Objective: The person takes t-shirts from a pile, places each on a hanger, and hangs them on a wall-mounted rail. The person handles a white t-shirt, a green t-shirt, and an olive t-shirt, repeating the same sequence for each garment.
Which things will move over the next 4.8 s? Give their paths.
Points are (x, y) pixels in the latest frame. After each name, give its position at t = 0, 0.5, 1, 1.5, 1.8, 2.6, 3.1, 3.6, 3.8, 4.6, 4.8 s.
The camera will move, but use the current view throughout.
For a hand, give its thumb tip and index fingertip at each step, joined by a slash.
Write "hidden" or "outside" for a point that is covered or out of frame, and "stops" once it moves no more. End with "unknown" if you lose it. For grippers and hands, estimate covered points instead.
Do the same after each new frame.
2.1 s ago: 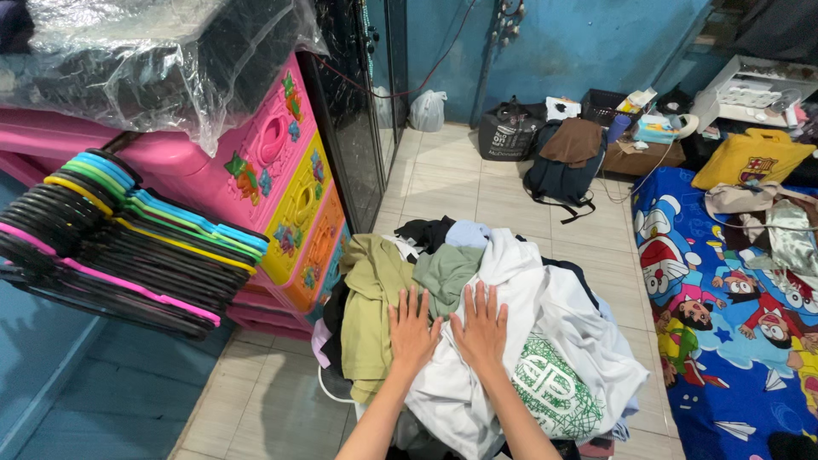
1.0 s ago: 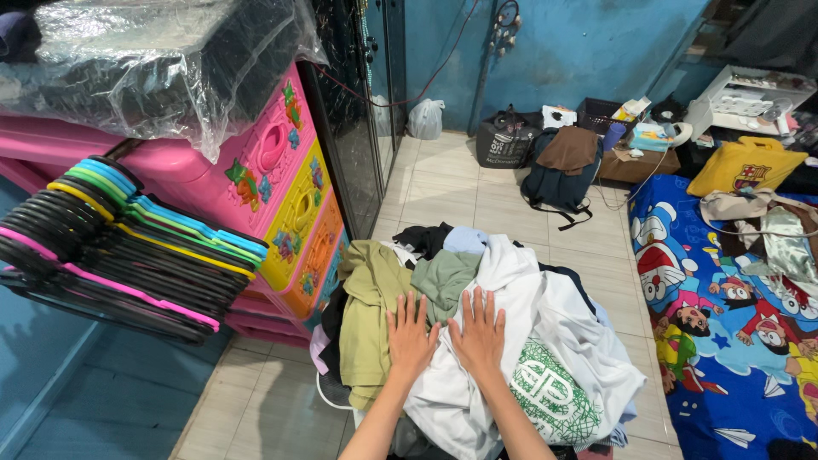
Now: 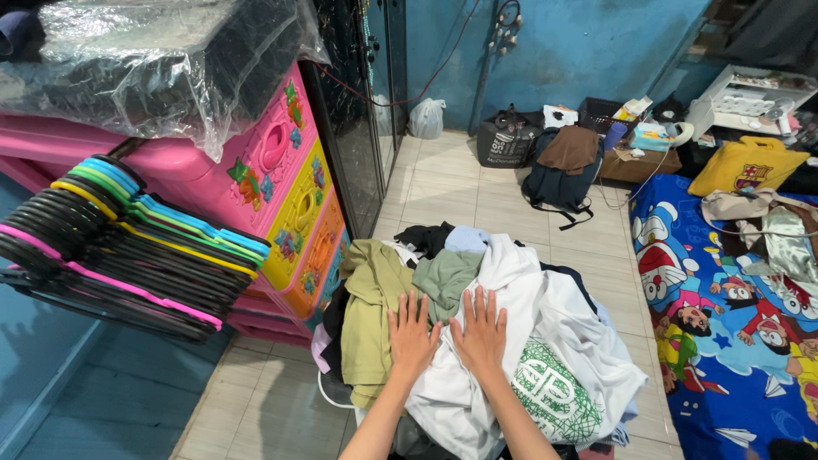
white t-shirt with green print: (533, 360) (533, 360) (533, 360) (533, 360) (533, 360) (544, 357) (536, 357) (483, 343) (447, 354) (452, 362) (452, 362)
left hand: (440, 324)/(424, 295) (440, 325)/(424, 295) (441, 324)/(427, 294) (500, 305)/(497, 273) (536, 312)/(538, 280) (533, 301)/(524, 278) (499, 268)/(498, 268) (353, 224)/(350, 219) (313, 281)/(312, 285) (395, 293)/(383, 298) (387, 302)/(382, 302)
right hand: (451, 322)/(468, 292) (452, 322)/(468, 292) (452, 320)/(468, 291) (509, 319)/(531, 289) (551, 326)/(588, 303) (570, 346)/(586, 336) (598, 341)/(610, 330) (576, 272)/(572, 254) (511, 276)/(517, 261) (521, 296)/(519, 288) (539, 282)/(528, 272)

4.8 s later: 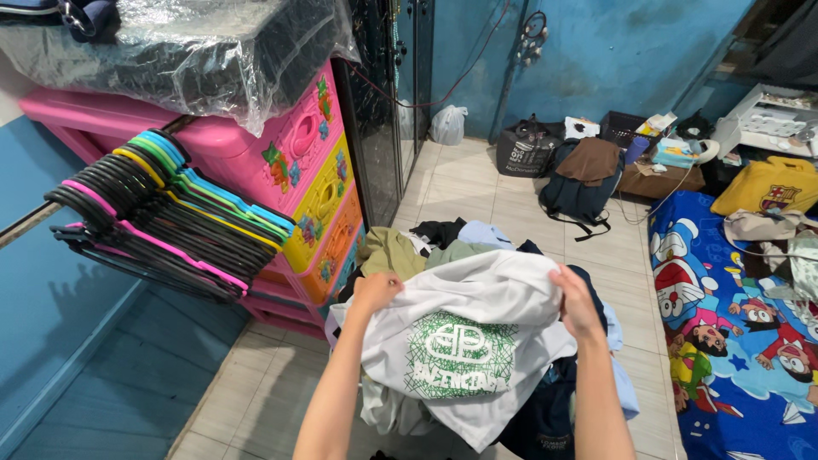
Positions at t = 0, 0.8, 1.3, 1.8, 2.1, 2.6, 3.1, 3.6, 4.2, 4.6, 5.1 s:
white t-shirt with green print: (460, 342) (455, 350) (459, 346) (453, 326) (463, 340) (464, 339) (458, 347) (335, 319) stops
left hand: (402, 285)/(397, 286) (419, 348)/(411, 335) (408, 347)/(408, 337) (367, 294)/(360, 280) (419, 252)/(412, 255) (421, 250)/(417, 251) (424, 262)/(419, 252) (442, 301)/(421, 276) (344, 264)/(311, 240) (181, 282)/(133, 269) (127, 247)/(110, 244)
right hand: (551, 274)/(541, 264) (536, 293)/(529, 277) (530, 296)/(529, 292) (609, 346)/(608, 335) (552, 285)/(553, 284) (522, 279)/(528, 277) (518, 283)/(529, 274) (485, 309)/(508, 284) (388, 272)/(404, 237) (232, 292)/(231, 247) (159, 282)/(135, 251)

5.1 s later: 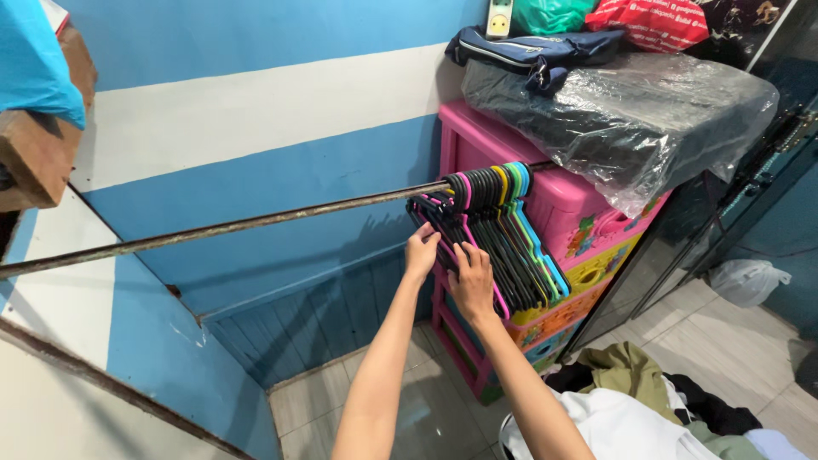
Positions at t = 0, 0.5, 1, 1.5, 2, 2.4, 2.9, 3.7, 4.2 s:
white t-shirt with green print: (620, 434) (620, 434) (620, 434) (620, 434) (620, 434) (620, 434) (620, 434) outside outside
black plastic hanger: (441, 243) (448, 243) (451, 246) (481, 288) (623, 384) (687, 437) (648, 420) (692, 431) outside
left hand: (438, 232)/(428, 222) (443, 222)/(436, 216) (439, 227)/(436, 216) (460, 269)/(452, 246) (590, 348)/(599, 336) (656, 399)/(673, 391) (630, 387)/(641, 378) (669, 396)/(683, 392) (724, 446)/(740, 443)
right hand: (452, 274)/(457, 244) (460, 263)/(456, 245) (460, 266)/(456, 247) (515, 308)/(515, 290) (683, 413)/(680, 395) outside outside outside outside

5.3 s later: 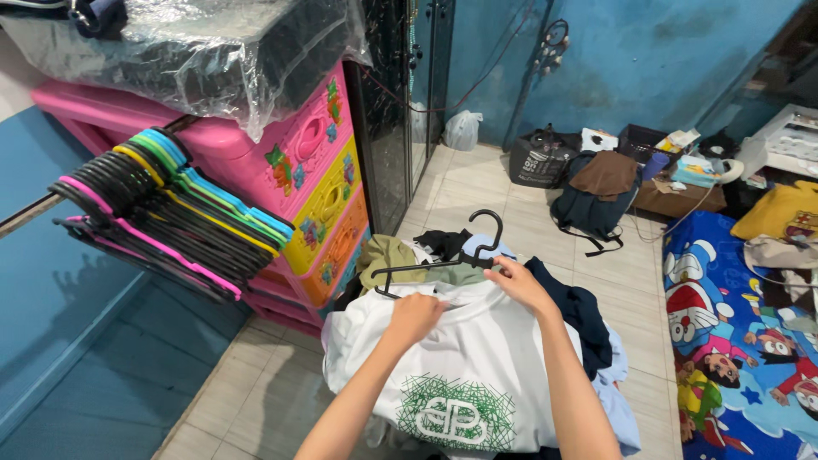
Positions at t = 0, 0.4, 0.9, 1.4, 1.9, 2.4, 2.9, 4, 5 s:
white t-shirt with green print: (458, 367) (452, 366) (452, 369) (444, 365) (440, 368) (451, 367) (459, 368) (251, 366) (77, 399)
black plastic hanger: (470, 271) (474, 271) (485, 268) (476, 277) (472, 277) (470, 278) (450, 262) (190, 193) (43, 271)
left hand: (446, 307)/(435, 310) (419, 317)/(414, 313) (386, 305)/(398, 295) (366, 289)/(377, 278) (401, 285)/(408, 271) (419, 283)/(414, 281) (395, 271)/(386, 275) (105, 376)/(94, 360) outside
right hand: (490, 274)/(492, 274) (492, 274)/(500, 281) (507, 276)/(505, 268) (505, 286)/(501, 277) (498, 282)/(495, 276) (492, 282)/(490, 275) (521, 295)/(518, 287) (306, 216)/(295, 209) (163, 247)/(154, 235)

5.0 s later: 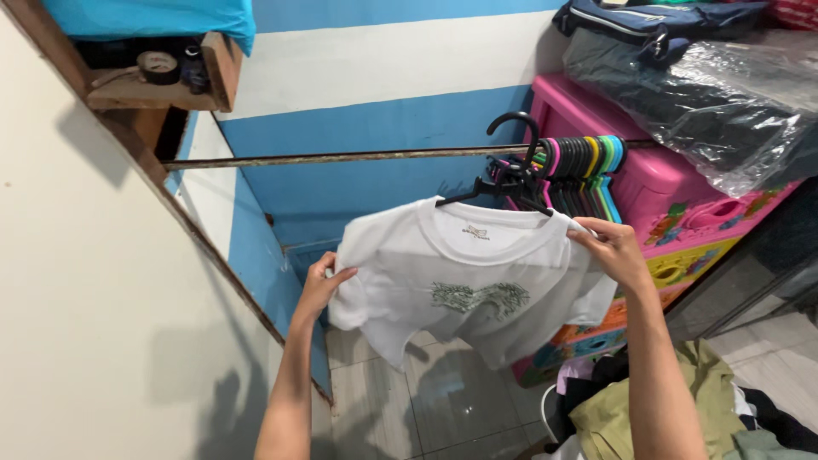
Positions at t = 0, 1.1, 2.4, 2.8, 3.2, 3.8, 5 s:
white t-shirt with green print: (470, 281) (527, 319) (480, 303) (463, 302) (456, 297) (460, 302) (454, 329)
black plastic hanger: (501, 195) (553, 234) (465, 208) (470, 206) (455, 202) (439, 209) (453, 220)
left hand: (355, 268)/(351, 259) (452, 217)/(449, 215) (447, 197)/(445, 204) (451, 195)/(450, 201) (437, 192)/(437, 199) (421, 199)/(421, 206) (445, 213)/(428, 194)
right hand: (574, 233)/(571, 220) (637, 271)/(633, 262) (664, 285)/(656, 288) (597, 320)/(577, 338) (561, 331)/(533, 346) (681, 307)/(690, 298) (510, 294)/(504, 278)

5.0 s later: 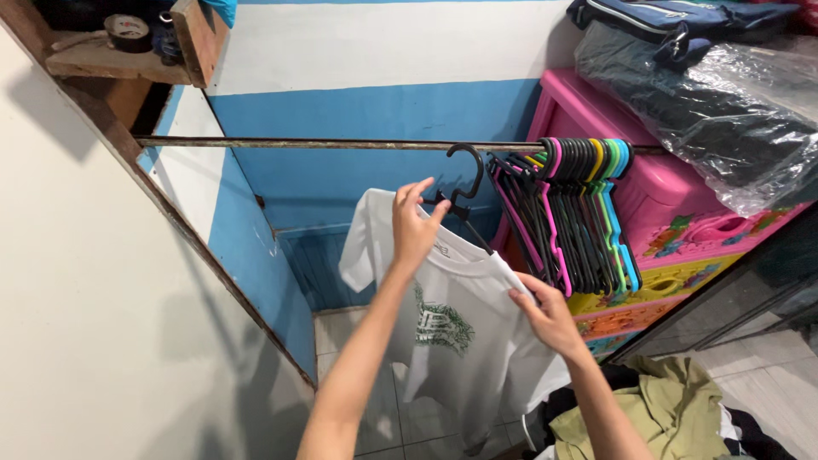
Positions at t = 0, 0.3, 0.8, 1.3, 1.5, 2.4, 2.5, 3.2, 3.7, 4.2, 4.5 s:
white t-shirt with green print: (450, 326) (435, 314) (366, 305) (288, 291) (271, 286) (263, 274) (262, 272) (259, 269) (270, 273) stops
black plastic hanger: (456, 215) (424, 219) (337, 204) (246, 185) (232, 178) (216, 176) (216, 174) (216, 180) (223, 178) stops
left hand: (449, 207)/(433, 185) (438, 238)/(419, 217) (353, 230)/(341, 208) (259, 203)/(250, 185) (244, 196)/(238, 180) (225, 198)/(223, 183) (226, 197)/(224, 182) (225, 203)/(221, 187) (258, 224)/(251, 202) (451, 291)/(443, 256) (528, 313)/(526, 274)
right hand: (510, 294)/(504, 277) (462, 305)/(460, 284) (368, 291)/(370, 265) (263, 263)/(269, 237) (242, 255)/(250, 230) (212, 249)/(225, 229) (211, 246)/(224, 226) (214, 275)/(226, 238) (294, 293)/(304, 254) (449, 294)/(468, 259) (525, 313)/(556, 279)

